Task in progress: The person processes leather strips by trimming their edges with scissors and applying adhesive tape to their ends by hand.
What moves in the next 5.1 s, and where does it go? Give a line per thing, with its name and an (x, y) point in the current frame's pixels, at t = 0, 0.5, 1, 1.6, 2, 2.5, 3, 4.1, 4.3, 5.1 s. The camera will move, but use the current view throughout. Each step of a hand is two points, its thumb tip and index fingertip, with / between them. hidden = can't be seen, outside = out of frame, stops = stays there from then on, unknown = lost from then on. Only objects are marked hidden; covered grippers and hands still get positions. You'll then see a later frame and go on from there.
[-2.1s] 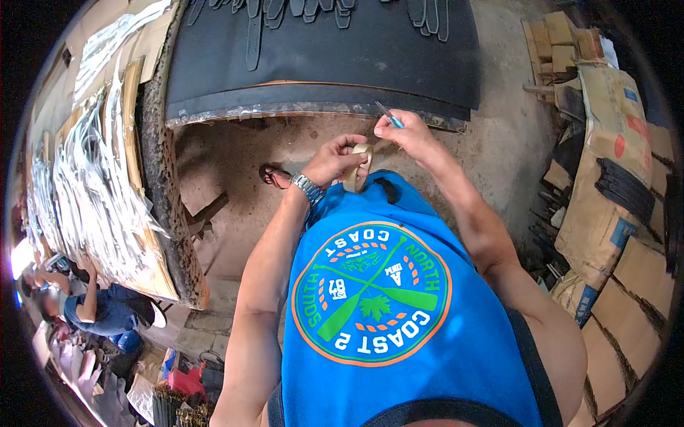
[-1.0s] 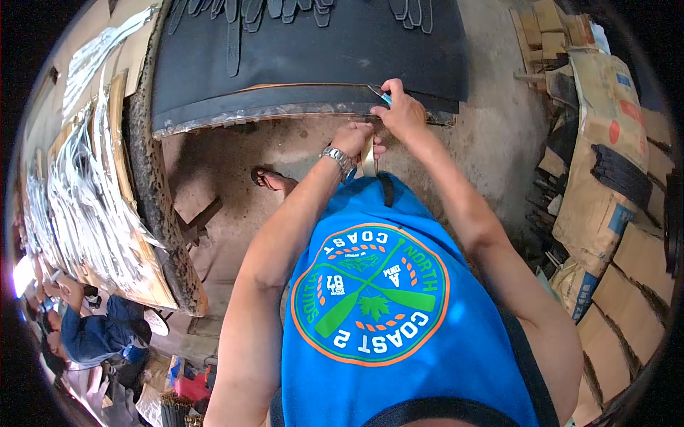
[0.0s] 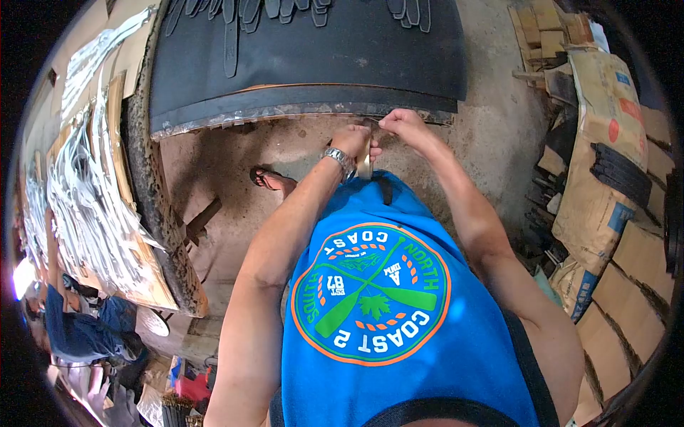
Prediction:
roll of clear adhesive tape: (364, 160) (357, 169) (351, 169) (371, 161) (378, 154) (375, 154) (368, 159) (362, 162) stops
small blue-handled thread snips: (385, 112) (386, 120) (385, 119) (392, 108) (391, 93) hidden hidden (398, 112) (402, 120) (399, 127)
left hand: (368, 130)/(368, 132) (370, 147)/(371, 137) (363, 152)/(367, 138) (377, 130)/(378, 134) (381, 125)/(384, 127) (377, 124)/(377, 125) (376, 131)/(376, 131) stops
right hand: (377, 123)/(382, 126) (374, 134)/(377, 133) (373, 134)/(375, 134) (388, 114)/(392, 115) (383, 104)/(396, 96) (391, 123)/(394, 128) (391, 124)/(396, 129) (389, 115)/(391, 116) (391, 126)/(389, 123) (388, 121)/(384, 129)

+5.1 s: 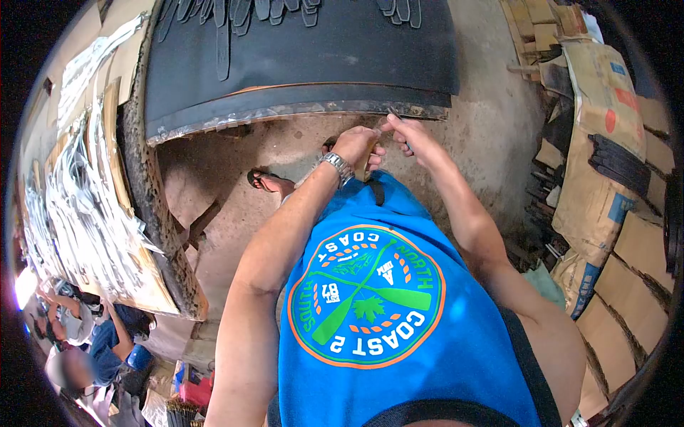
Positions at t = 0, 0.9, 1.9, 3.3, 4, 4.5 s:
roll of clear adhesive tape: (363, 165) (347, 174) (349, 170) (359, 172) (347, 172) (267, 193)
small blue-handled thread snips: (400, 126) (391, 106) (400, 131) (402, 141) (375, 118) (272, 125)
left hand: (374, 132)/(378, 135) (356, 144)/(358, 148) (362, 140)/(368, 142) (385, 148)/(386, 152) (359, 147)/(360, 146) (263, 166)/(266, 161)
right hand: (389, 120)/(385, 129) (379, 109)/(388, 119) (388, 131)/(388, 137) (389, 147)/(391, 148) (362, 120)/(366, 120) (262, 135)/(270, 128)

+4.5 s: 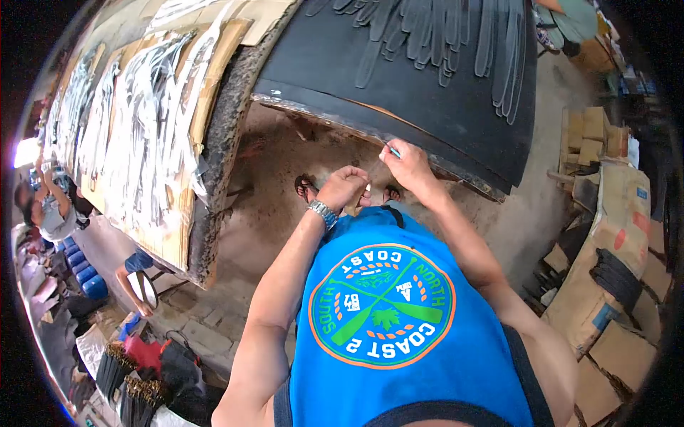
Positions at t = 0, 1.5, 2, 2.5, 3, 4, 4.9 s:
roll of clear adhesive tape: (356, 203) (305, 158) (304, 155) (307, 158) (302, 157) stops
small blue-handled thread snips: (392, 151) hidden (323, 144) hidden hidden (313, 98) (326, 141)
left hand: (366, 179)/(367, 176) (304, 124)/(306, 131) (309, 129)/(310, 130) (306, 127)/(307, 132) stops
right hand: (383, 154)/(387, 152) (319, 124)/(324, 131) (319, 129)/(321, 145) (327, 128)/(334, 142) (322, 120)/(328, 124) (305, 109)/(319, 91) (316, 127)/(316, 136)

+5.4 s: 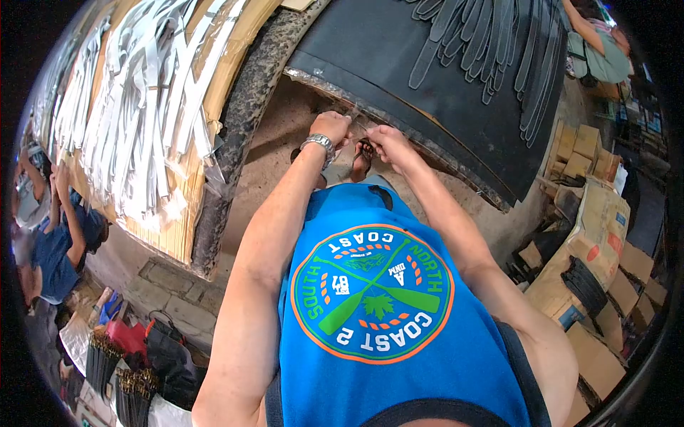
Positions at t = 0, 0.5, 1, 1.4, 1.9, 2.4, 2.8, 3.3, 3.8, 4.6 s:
roll of clear adhesive tape: (338, 151) (336, 150) (334, 151) (324, 157) (328, 153) (336, 140) stops
small blue-handled thread snips: hidden hidden hidden (371, 129) (350, 105) (344, 86) (362, 102) (355, 107) (353, 107) (363, 98)
left hand: (350, 118)/(347, 126) (350, 117)/(347, 126) (349, 118)/(346, 127) (338, 131)/(338, 137) (341, 123)/(343, 129) (342, 107)/(344, 112) stops
right hand: (367, 131)/(366, 138) (363, 123)/(358, 128) (359, 119)/(357, 125) (358, 134)/(359, 133) (345, 114)/(349, 113) (341, 94)/(350, 79) (365, 107)/(373, 99) (367, 114)/(369, 109) (363, 115)/(369, 111) (365, 107)/(374, 94)

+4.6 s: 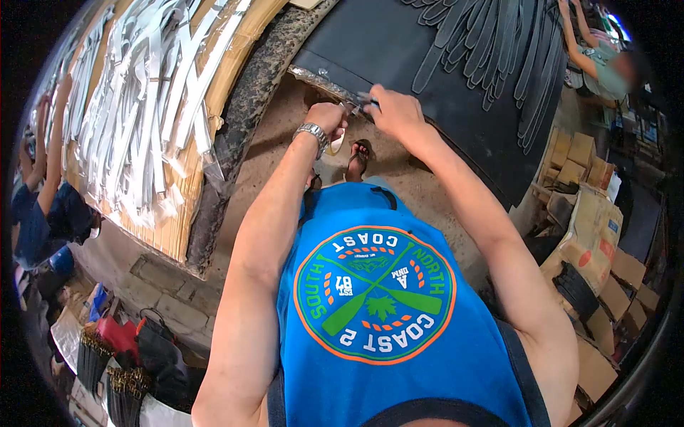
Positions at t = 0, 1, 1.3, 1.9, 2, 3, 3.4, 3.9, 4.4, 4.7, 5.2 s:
roll of clear adhesive tape: (336, 141) (320, 149) (326, 148) (326, 139) (323, 142) (325, 135) (324, 136) (310, 147) (313, 146) (314, 142) (319, 135)
small blue-handled thread snips: (368, 99) (363, 115) (364, 109) (350, 93) (346, 88) (343, 103) (343, 105) (358, 102) (342, 97) (339, 85) (336, 82)
left hand: (345, 111)/(345, 117) (335, 117)/(336, 126) (340, 120)/(342, 126) (335, 117)/(337, 117) (335, 114)/(336, 115) (332, 102)/(333, 109) (333, 103)/(333, 112) (328, 118)/(330, 120) (332, 120)/(331, 120) (333, 108)/(331, 113) (328, 100)/(329, 109)
right hand: (369, 108)/(379, 95) (369, 133)/(378, 125) (353, 119)/(359, 116) (344, 101)/(352, 99) (342, 96)/(351, 94) (351, 111)/(357, 104) (350, 112)/(359, 104) (346, 111)/(352, 105) (337, 108)/(343, 106) (336, 91)/(346, 89) (336, 89)/(343, 83)

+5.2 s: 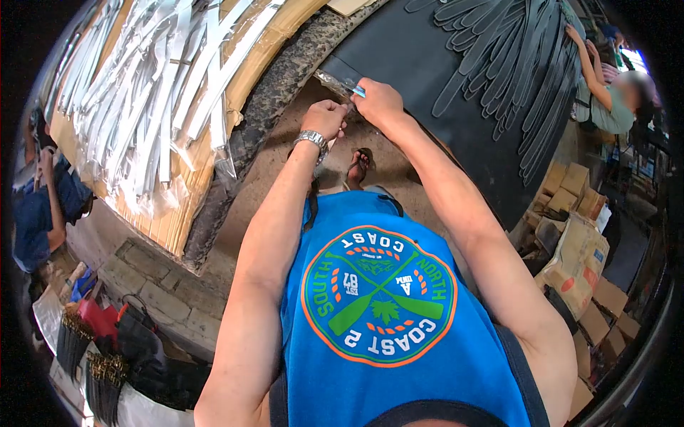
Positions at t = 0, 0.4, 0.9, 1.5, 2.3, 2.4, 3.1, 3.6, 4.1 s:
roll of clear adhesive tape: (332, 140) (335, 140) (338, 143) (325, 149) (335, 168) (333, 163) (326, 172) (347, 163) (391, 135)
small blue-handled thread snips: (356, 91) (368, 84) (360, 106) (363, 111) (380, 120) (382, 120) (360, 135) (374, 142) (422, 121)
left hand: (347, 107)/(345, 116) (348, 106)/(347, 116) (352, 106)/(351, 117) (348, 109)/(343, 120) (351, 149)/(355, 141) (347, 151)/(351, 142) (336, 151)/(338, 151) (353, 147)/(356, 149) (405, 120)/(403, 121)
right hand: (354, 97)/(362, 92) (364, 92)/(377, 82) (376, 120)/(375, 113) (376, 125)/(379, 119) (368, 127)/(374, 125) (369, 127)/(375, 125) (347, 146)/(351, 143) (364, 150)/(368, 143) (416, 125)/(416, 117)

